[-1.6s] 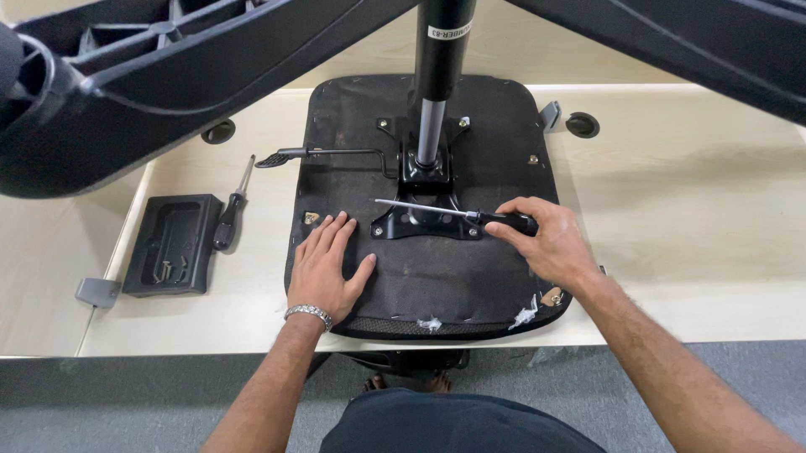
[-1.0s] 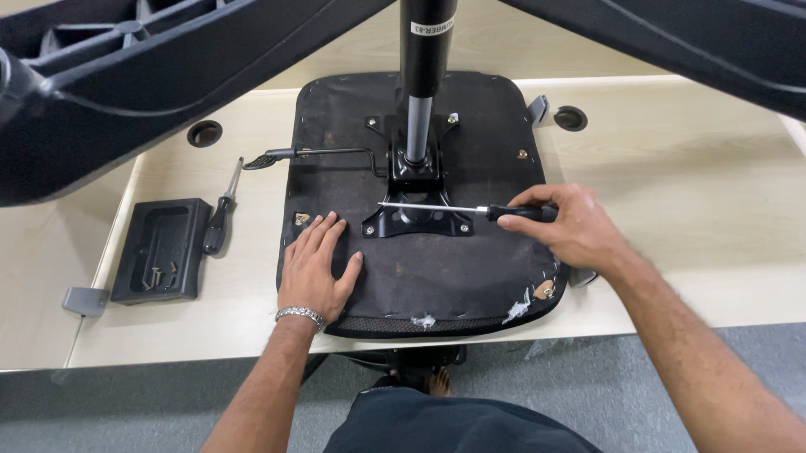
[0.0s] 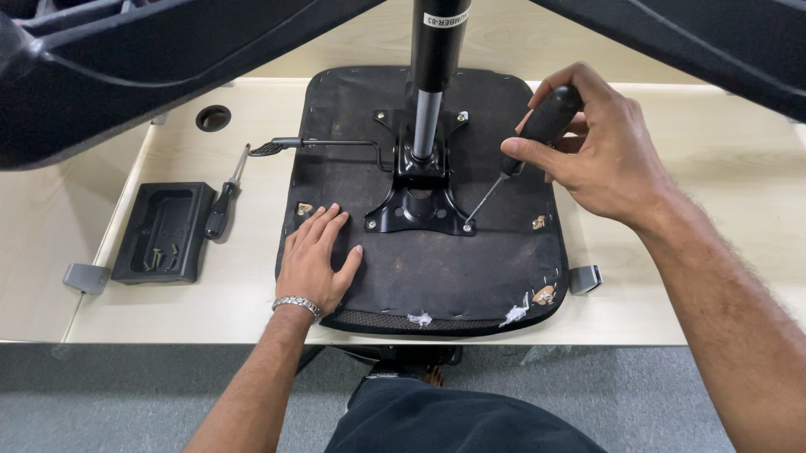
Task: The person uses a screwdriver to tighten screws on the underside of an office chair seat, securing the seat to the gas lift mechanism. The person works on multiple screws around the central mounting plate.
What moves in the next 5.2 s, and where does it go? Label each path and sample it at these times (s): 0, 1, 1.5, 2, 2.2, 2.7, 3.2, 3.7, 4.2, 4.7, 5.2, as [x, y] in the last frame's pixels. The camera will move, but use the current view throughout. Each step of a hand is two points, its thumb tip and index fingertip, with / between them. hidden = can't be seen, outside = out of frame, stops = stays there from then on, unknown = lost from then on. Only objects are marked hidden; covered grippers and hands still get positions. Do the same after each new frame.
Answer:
right hand: [510, 145]/[539, 109] [506, 151]/[533, 118] [509, 152]/[537, 119] [509, 171]/[529, 126] [506, 170]/[529, 139] [519, 158]/[551, 136] [508, 161]/[526, 125] [510, 153]/[526, 117] [487, 149]/[518, 109] [504, 156]/[513, 109] [498, 157]/[517, 107]

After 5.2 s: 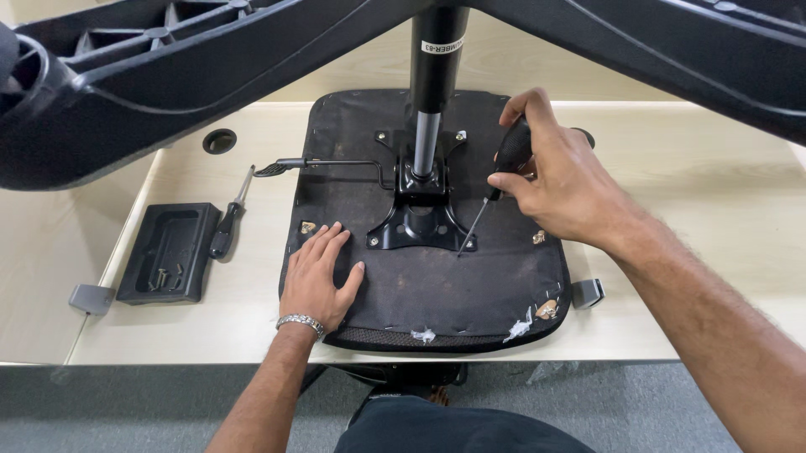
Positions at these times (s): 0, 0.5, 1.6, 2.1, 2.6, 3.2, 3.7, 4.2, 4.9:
long black-handled screwdriver: [496, 186] [522, 178] [500, 186] [497, 183] [499, 187] [500, 185] [496, 182] [495, 189] [508, 185]
right hand: [495, 175]/[512, 127] [522, 159]/[552, 113] [495, 183]/[514, 153] [492, 175]/[511, 142] [495, 185]/[512, 154] [496, 183]/[509, 170] [500, 155]/[507, 134] [474, 163]/[493, 171] [526, 186]/[512, 166]

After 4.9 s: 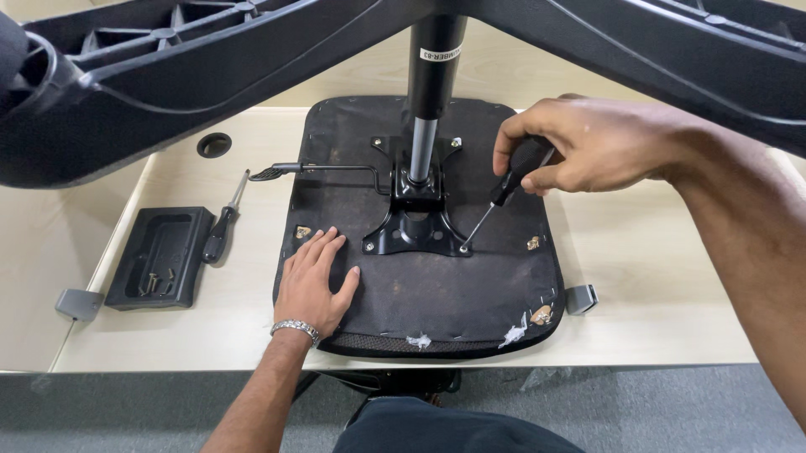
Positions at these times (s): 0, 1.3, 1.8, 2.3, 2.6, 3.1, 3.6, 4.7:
right hand: [522, 191]/[508, 172] [486, 147]/[498, 135] [506, 161]/[493, 132] [496, 137]/[523, 124] [495, 175]/[509, 141] [467, 142]/[462, 132] [502, 157]/[537, 146] [502, 189]/[491, 155]

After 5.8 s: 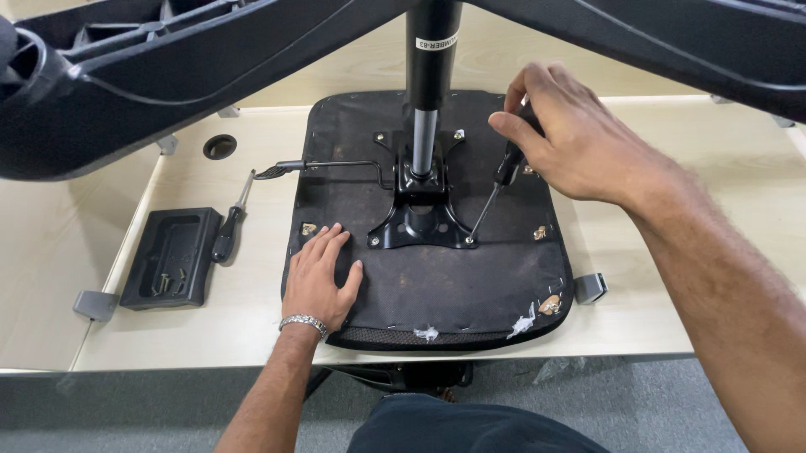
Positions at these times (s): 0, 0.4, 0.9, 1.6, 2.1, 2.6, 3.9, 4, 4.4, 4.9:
long black-handled screwdriver: [505, 174] [502, 173] [490, 176] [498, 174] [494, 169] [498, 170] [511, 185] [505, 179] [481, 169] [497, 189]
left hand: [357, 266]/[344, 234] [359, 266]/[346, 234] [358, 266]/[345, 235] [358, 268]/[345, 236] [370, 252]/[357, 233] [406, 258]/[385, 213] [393, 263]/[389, 223] [392, 262]/[390, 224] [391, 259]/[388, 224] [391, 252]/[387, 225]
right hand: [494, 126]/[514, 106] [501, 134]/[504, 119] [479, 122]/[511, 113] [490, 128]/[493, 112] [493, 129]/[495, 98] [494, 129]/[496, 107] [514, 117]/[513, 137] [505, 116]/[518, 112] [468, 135]/[485, 109] [460, 142]/[484, 192]

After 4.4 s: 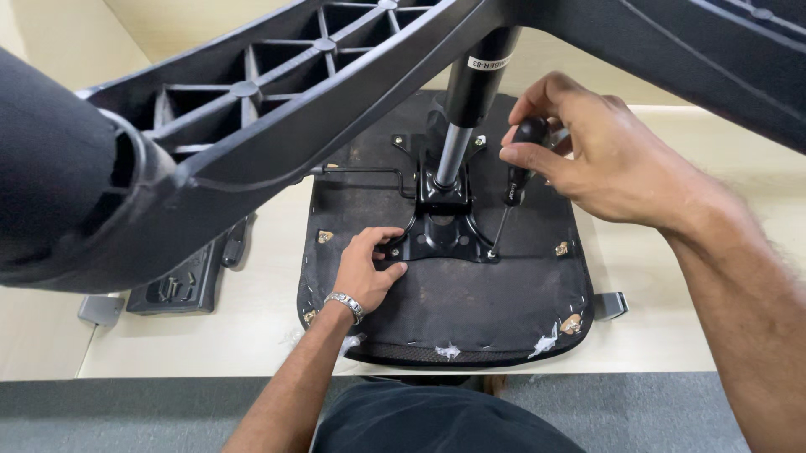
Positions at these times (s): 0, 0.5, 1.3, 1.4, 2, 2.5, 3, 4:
long black-handled screwdriver: [515, 189] [530, 210] [541, 191] [542, 197] [540, 197] [544, 200] [547, 192] [558, 209]
right hand: [505, 154]/[521, 125] [494, 159]/[514, 211] [547, 165]/[534, 149] [536, 159]/[541, 147] [527, 154]/[583, 109] [523, 131]/[516, 141] [567, 166]/[560, 130] [562, 177]/[592, 181]

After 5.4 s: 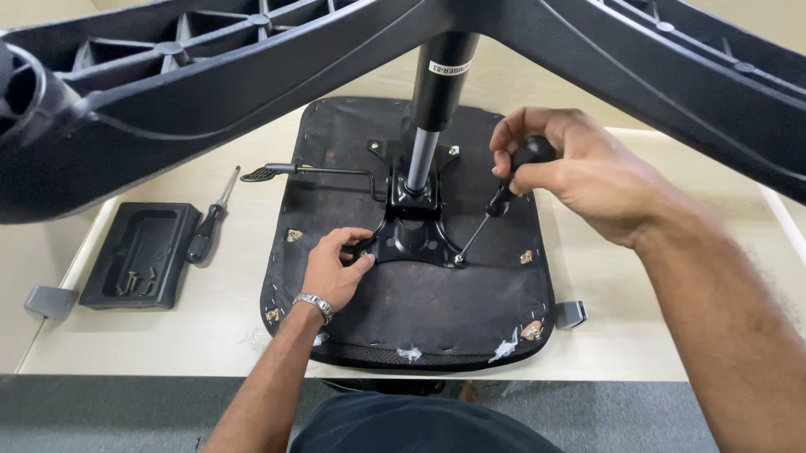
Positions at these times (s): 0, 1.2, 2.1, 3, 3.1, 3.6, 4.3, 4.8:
long black-handled screwdriver: [500, 200] [499, 187] [485, 180] [491, 186] [489, 188] [494, 183] [487, 187] [495, 185]
left hand: [371, 257]/[370, 234] [371, 258]/[370, 235] [520, 172]/[483, 150] [548, 155]/[510, 152] [553, 149]/[509, 151] [532, 118]/[533, 150] [564, 149]/[527, 178] [555, 159]/[513, 153]
right hand: [509, 186]/[494, 156] [526, 145]/[507, 117] [549, 159]/[509, 148] [469, 286]/[474, 253] stops

